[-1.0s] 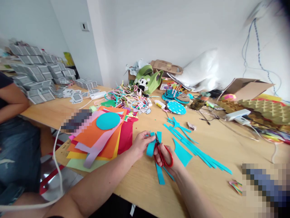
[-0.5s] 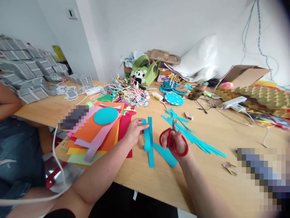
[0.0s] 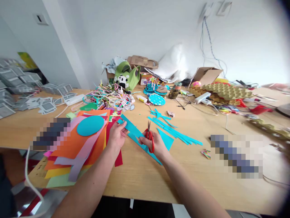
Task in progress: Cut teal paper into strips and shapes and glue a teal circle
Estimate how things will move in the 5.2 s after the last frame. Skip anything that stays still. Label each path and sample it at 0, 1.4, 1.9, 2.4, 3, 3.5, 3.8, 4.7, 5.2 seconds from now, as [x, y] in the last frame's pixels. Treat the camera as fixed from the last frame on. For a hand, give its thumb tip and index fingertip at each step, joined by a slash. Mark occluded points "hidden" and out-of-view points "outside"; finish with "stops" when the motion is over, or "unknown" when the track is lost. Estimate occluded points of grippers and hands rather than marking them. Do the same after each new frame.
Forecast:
red-handled scissors: [150, 138] [188, 169] stops
teal sheet with circular cutout: [165, 142] [165, 142] [165, 142] [154, 150] [147, 148] [149, 135] [141, 126] [150, 133] [145, 161]
left hand: [128, 122]/[124, 121] [131, 126]/[128, 120] [132, 126]/[129, 121] [138, 135]/[140, 133] [134, 139]/[138, 134] [139, 137]/[143, 136] [132, 125]/[131, 129] [133, 130]/[138, 129] [129, 164]/[138, 160]
right hand: [138, 139]/[141, 140] [189, 170]/[187, 170] [178, 150]/[178, 150] [162, 140]/[166, 134] [155, 138]/[159, 132] [156, 130]/[160, 132] [163, 125]/[157, 127] [162, 138]/[162, 135] [168, 162]/[158, 157]

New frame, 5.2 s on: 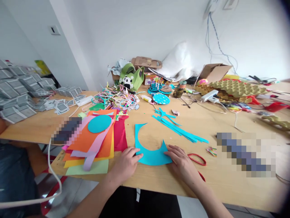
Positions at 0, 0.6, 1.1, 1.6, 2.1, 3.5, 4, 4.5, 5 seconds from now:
left hand: [135, 158]/[144, 155] [138, 160]/[139, 163] [139, 164]/[140, 169] [139, 163]/[139, 166] [140, 161]/[137, 165] [138, 161]/[136, 166] [139, 161]/[135, 166] [135, 161]/[135, 166] [136, 161]/[135, 166]
right hand: [173, 158]/[163, 153] [169, 166]/[162, 165] [168, 172]/[164, 171] [167, 167]/[170, 170] [168, 165]/[173, 171] stops

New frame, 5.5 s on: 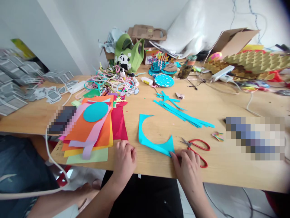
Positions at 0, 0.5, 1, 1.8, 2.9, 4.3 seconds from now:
left hand: [133, 148]/[133, 154] [139, 148]/[137, 148] [139, 150]/[138, 152] [137, 150]/[137, 155] stops

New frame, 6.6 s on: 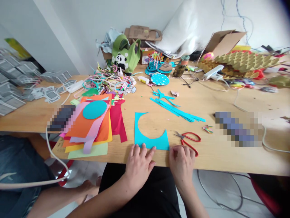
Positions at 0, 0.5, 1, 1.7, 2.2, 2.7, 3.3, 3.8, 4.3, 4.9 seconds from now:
teal sheet with circular cutout: [150, 141] [151, 141] [151, 141] [151, 142] [151, 141] [150, 143] [152, 144] [165, 118] [152, 139] [151, 118]
left hand: [153, 161]/[155, 147] [153, 162]/[154, 148] [152, 161]/[154, 147] [142, 159]/[144, 148] [144, 157]/[146, 149] [152, 163]/[157, 161] [151, 166]/[157, 165] [149, 149]/[149, 137] [137, 146]/[144, 146] [131, 128]/[139, 126]
right hand: [172, 148]/[173, 152] [152, 162]/[154, 149] [155, 161]/[155, 149] [169, 159]/[167, 149] [166, 168]/[163, 160] [163, 151]/[160, 151] [168, 141]/[171, 146] [177, 126]/[173, 121] [160, 150]/[153, 145] [170, 125]/[161, 119]

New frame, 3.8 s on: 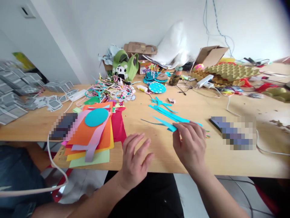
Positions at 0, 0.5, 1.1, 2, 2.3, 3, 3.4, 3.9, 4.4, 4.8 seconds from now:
teal sheet with circular cutout: [164, 124] [153, 144] [151, 124] [151, 153] stops
left hand: [150, 154]/[150, 142] [139, 152]/[146, 152] [133, 134]/[140, 132] [133, 159]/[142, 157] [135, 160]/[142, 158] [135, 155]/[136, 159] [134, 152]/[132, 157] stops
right hand: [176, 131]/[171, 126] [161, 156]/[154, 150] [169, 130]/[161, 125] [164, 164]/[153, 156] [158, 163]/[147, 158] [164, 155]/[165, 159] [165, 153]/[169, 158] [164, 151]/[167, 157] stops

